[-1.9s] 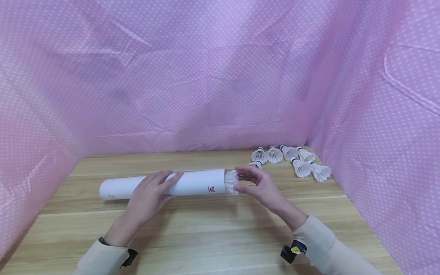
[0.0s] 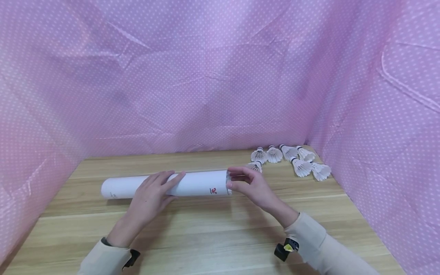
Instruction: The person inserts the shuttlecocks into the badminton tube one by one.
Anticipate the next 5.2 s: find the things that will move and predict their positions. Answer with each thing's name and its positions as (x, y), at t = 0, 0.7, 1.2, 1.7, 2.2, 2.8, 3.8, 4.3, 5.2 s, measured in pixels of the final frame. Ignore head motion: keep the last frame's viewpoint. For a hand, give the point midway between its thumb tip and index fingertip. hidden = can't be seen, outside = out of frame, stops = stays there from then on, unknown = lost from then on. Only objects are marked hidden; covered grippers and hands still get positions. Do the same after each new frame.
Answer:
right hand: (227, 178) (226, 179) (225, 178) (225, 179) (224, 179) (224, 179) (239, 175) (245, 175) (250, 173)

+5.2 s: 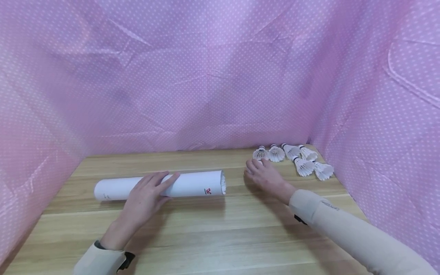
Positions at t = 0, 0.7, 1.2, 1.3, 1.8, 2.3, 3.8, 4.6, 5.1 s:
white feather shuttlecock: hidden hidden hidden hidden hidden hidden (251, 178) (237, 185) (229, 184)
right hand: (252, 173) (253, 173) (254, 173) (255, 173) (255, 169) (255, 168) (261, 176) (244, 183) (229, 182)

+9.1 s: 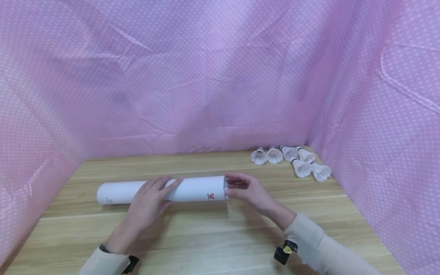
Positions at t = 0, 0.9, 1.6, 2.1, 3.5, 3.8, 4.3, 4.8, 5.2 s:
right hand: (224, 186) (223, 184) (222, 183) (222, 185) (256, 180) (273, 176) (294, 171) (307, 167) (305, 166)

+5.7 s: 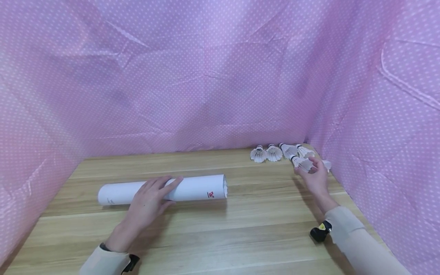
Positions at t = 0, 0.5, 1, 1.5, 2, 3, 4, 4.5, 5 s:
white feather shuttlecock: (301, 163) (300, 163) (298, 162) (297, 162) (294, 165) (283, 170) (264, 173) (249, 182) (235, 186)
right hand: (304, 164) (303, 164) (300, 163) (301, 163) (301, 164) (292, 171) (274, 177) (260, 184) (245, 186)

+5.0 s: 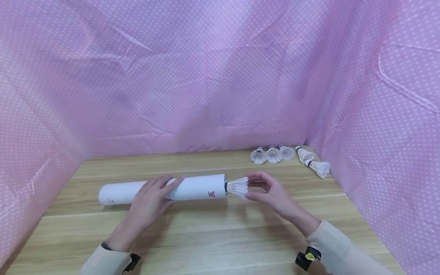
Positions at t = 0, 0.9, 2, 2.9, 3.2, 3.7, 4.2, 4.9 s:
right hand: (245, 187) (232, 185) stops

